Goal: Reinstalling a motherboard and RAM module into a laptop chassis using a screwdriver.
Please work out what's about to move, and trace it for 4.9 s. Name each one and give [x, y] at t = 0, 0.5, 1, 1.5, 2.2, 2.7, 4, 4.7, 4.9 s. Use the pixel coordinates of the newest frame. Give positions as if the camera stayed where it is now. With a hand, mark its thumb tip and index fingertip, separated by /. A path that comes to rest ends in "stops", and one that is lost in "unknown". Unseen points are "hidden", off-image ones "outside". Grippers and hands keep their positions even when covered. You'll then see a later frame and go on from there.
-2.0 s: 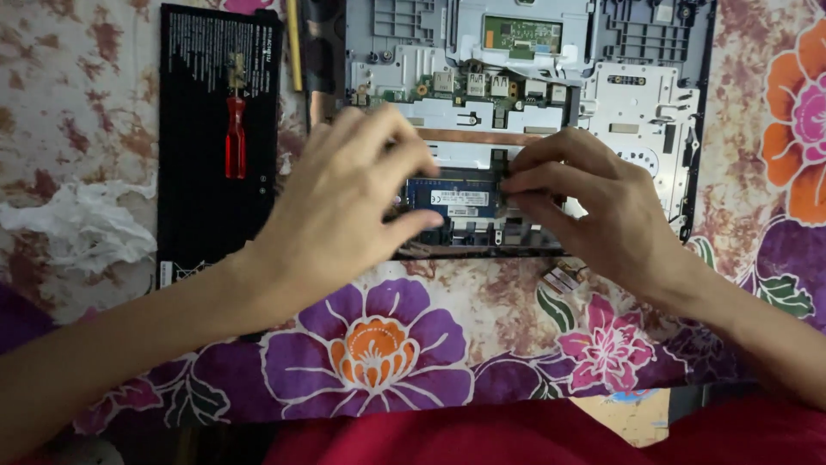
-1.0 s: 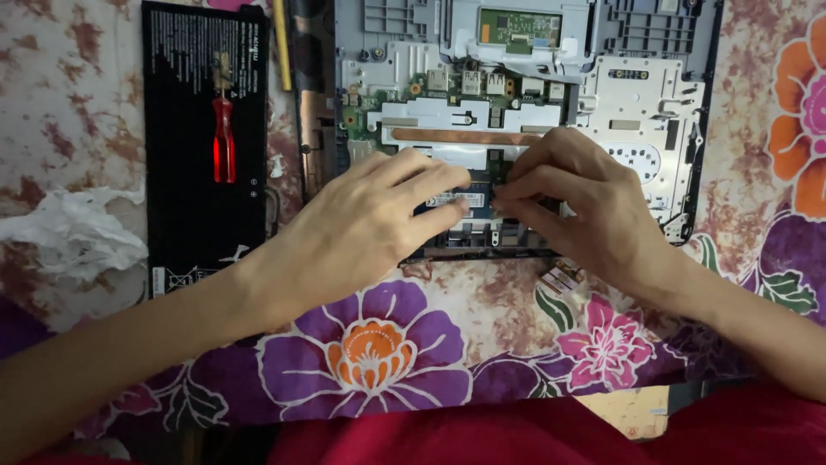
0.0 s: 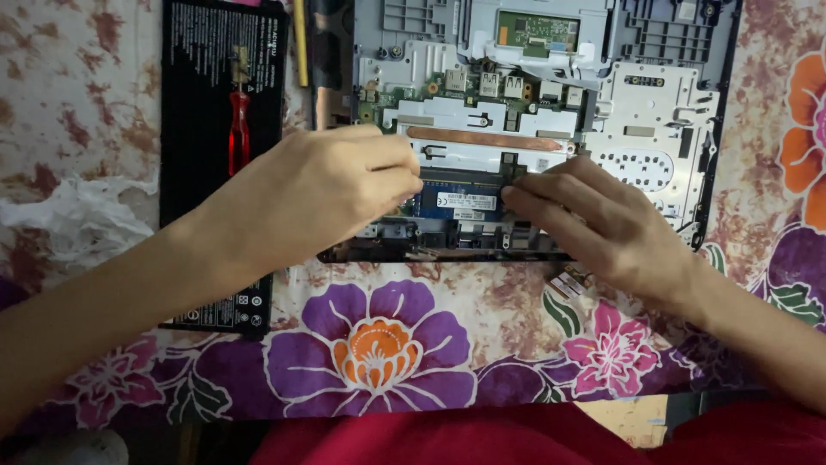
red-handled screwdriver: [239, 102] [239, 102] [239, 102] [239, 102] [239, 102] [239, 102] [219, 86] [330, 143] [365, 134]
left hand: [396, 189]/[406, 186] [367, 186]/[373, 224] [417, 208]/[422, 195] [424, 216]/[432, 182] [422, 218]/[431, 185] [406, 225]/[428, 177] [236, 111]/[195, 68] [329, 199]/[347, 136] [369, 191]/[383, 125]
right hand: [525, 202]/[513, 194] [520, 207]/[510, 197] [515, 206]/[516, 201] [514, 202]/[510, 195] [511, 207]/[507, 208] [524, 242]/[513, 221] [571, 273]/[565, 252] [590, 231]/[574, 231] [555, 226]/[541, 228]

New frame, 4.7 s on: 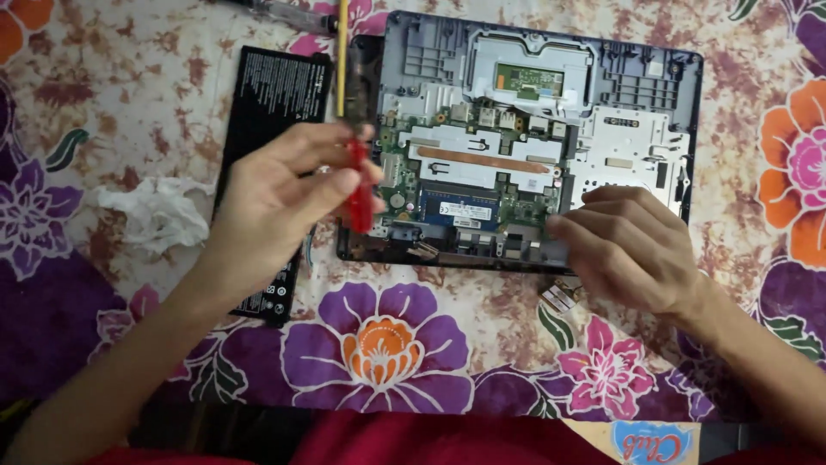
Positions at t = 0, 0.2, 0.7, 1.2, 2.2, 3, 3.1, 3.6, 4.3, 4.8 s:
red-handled screwdriver: [357, 149] [384, 138] [343, 197] [343, 179] [312, 183] [289, 182] [294, 178] [308, 181] [404, 186] [596, 192]
green motherboard with heatsink: [472, 173] [472, 173] [472, 173] [472, 173] [468, 171] [506, 141] [501, 115] [478, 172] [480, 156] [480, 156]
blue RAM module: [461, 211] [461, 211] [461, 211] [461, 211] [461, 211] [485, 181] [481, 154] [463, 211] [526, 239] [526, 239]
left hand: [354, 185]/[371, 142] [383, 174]/[397, 129] [364, 228]/[339, 207] [355, 202]/[357, 170] [340, 193]/[324, 193] [335, 193]/[313, 200] [335, 189]/[309, 196] [351, 194]/[322, 197] [412, 165]/[427, 176] [618, 209]/[633, 195]
right hand: [567, 233]/[554, 233] [537, 227]/[523, 226] [525, 173]/[547, 220] [532, 124]/[534, 97] [580, 181]/[577, 146] [626, 135]/[628, 144] [615, 116]/[624, 131] [583, 164]/[577, 165] [599, 176]/[611, 142] [571, 252]/[590, 212]

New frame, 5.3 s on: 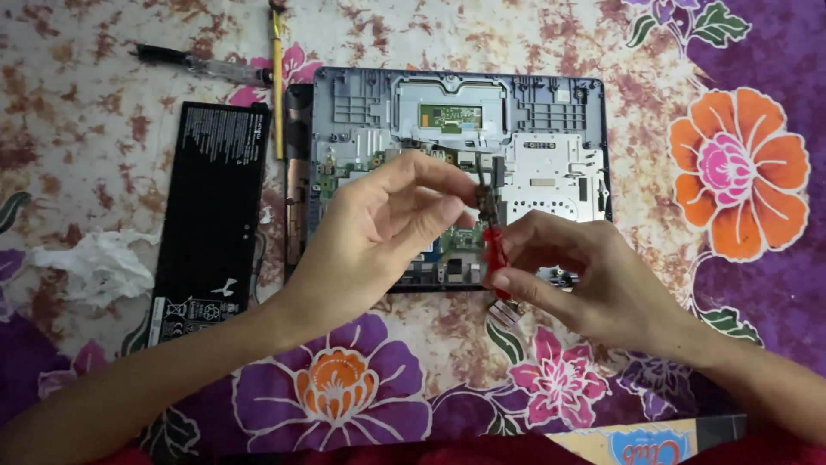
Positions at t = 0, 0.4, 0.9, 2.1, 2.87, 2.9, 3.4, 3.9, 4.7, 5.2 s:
red-handled screwdriver: [492, 232] [494, 247] [520, 233] [536, 236] [536, 235] [540, 230] [646, 180] [641, 179] [602, 203] [624, 213]
left hand: [456, 215]/[469, 192] [456, 226]/[462, 218] [497, 224]/[495, 205] [524, 255]/[512, 211] [529, 233]/[505, 171] [530, 230]/[504, 162] [637, 183]/[578, 74] [624, 184]/[579, 122] [592, 204]/[556, 136] [553, 194]/[558, 172]
right hand: [494, 286]/[491, 270] [503, 296]/[506, 274] [531, 264]/[511, 261] [539, 278]/[551, 253] [540, 263]/[557, 253] [545, 260]/[559, 255] [626, 202]/[669, 208] [624, 207]/[659, 215] [593, 238]/[626, 236] [644, 230]/[661, 219]

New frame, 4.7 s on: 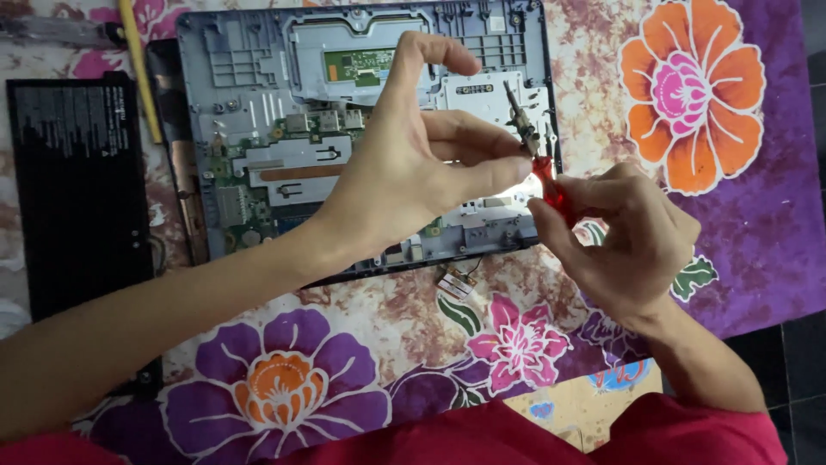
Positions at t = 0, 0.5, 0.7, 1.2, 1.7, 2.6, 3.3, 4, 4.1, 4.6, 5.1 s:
red-handled screwdriver: [541, 165] [568, 172] [584, 184] [577, 181] [606, 199] [637, 219] [623, 220] [625, 211] [629, 206] [623, 222] [616, 221]
left hand: [523, 173]/[472, 87] [473, 167]/[479, 137] [463, 174]/[472, 142] [462, 180]/[467, 147] [498, 177]/[501, 151] [506, 264]/[529, 235] [504, 261]/[527, 231] [516, 250]/[542, 214] [519, 247]/[536, 221] [509, 246]/[535, 226] [590, 249]/[647, 178]
right hand: [538, 203]/[573, 198] [591, 192]/[610, 175] [626, 200]/[644, 179] [619, 198]/[635, 171] [636, 234]/[666, 203] [622, 231]/[624, 217] [613, 230]/[616, 218] [631, 205]/[633, 209] [642, 198]/[630, 197] [619, 223]/[620, 210] [596, 217]/[623, 228]

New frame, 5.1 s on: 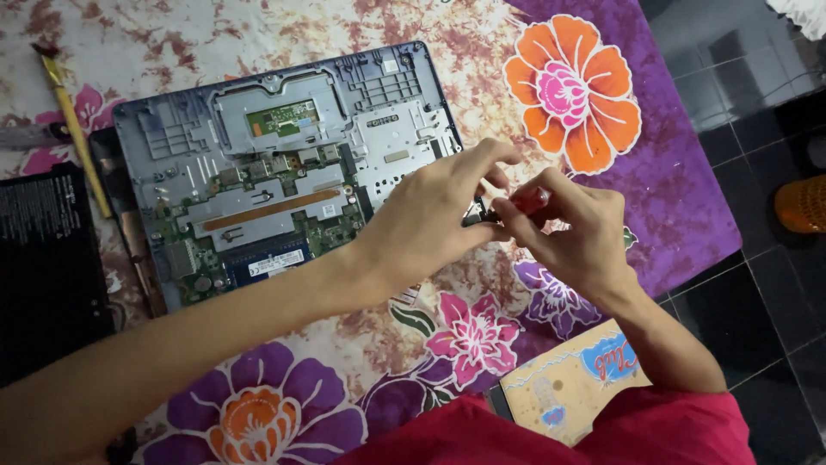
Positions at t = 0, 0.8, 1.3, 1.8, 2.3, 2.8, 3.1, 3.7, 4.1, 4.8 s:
left hand: [499, 234]/[518, 165] [531, 230]/[548, 135] [524, 242]/[548, 159] [531, 235]/[540, 167] [530, 235]/[555, 173] [531, 225]/[551, 166] [524, 229]/[517, 217] [515, 232]/[514, 226] [515, 227]/[512, 225] [513, 239]/[516, 225]
right hand: [499, 207]/[521, 211] [512, 203]/[519, 192] [520, 215]/[526, 210] [495, 226]/[547, 220] [494, 236]/[534, 213] [523, 227]/[512, 191] [523, 223]/[537, 203] [522, 219]/[542, 205] [514, 221]/[535, 195] [514, 234]/[519, 203]

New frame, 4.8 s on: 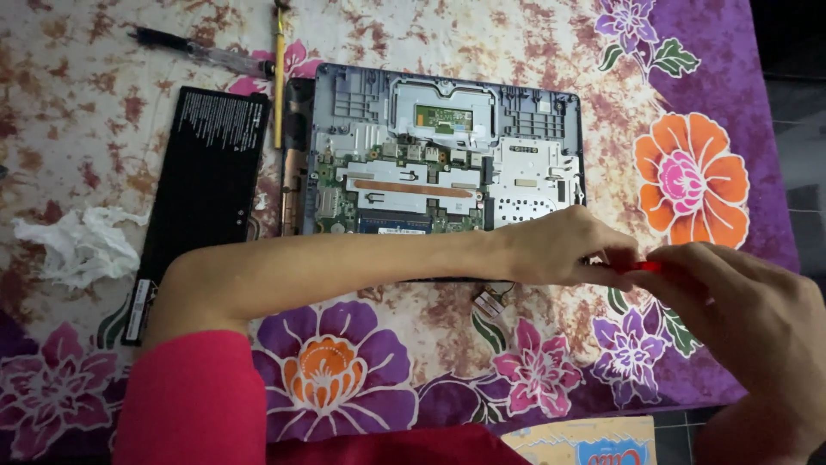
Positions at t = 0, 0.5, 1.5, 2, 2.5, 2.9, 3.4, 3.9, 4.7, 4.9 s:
left hand: [632, 292]/[631, 281] [635, 287]/[636, 280] [622, 278]/[628, 270] [629, 282]/[626, 276] [621, 282]/[623, 270] [628, 283]/[624, 277] [626, 275]/[610, 274] [633, 285]/[630, 281] [626, 278]/[620, 276] [629, 283]/[626, 281]
right hand: [634, 287]/[649, 262] [655, 289]/[653, 266] [653, 273]/[651, 253] [633, 277]/[649, 259] [644, 280]/[635, 259] [635, 286]/[650, 264] [633, 279]/[632, 241] [636, 289]/[650, 273] [630, 283]/[640, 243] [632, 286]/[654, 274]

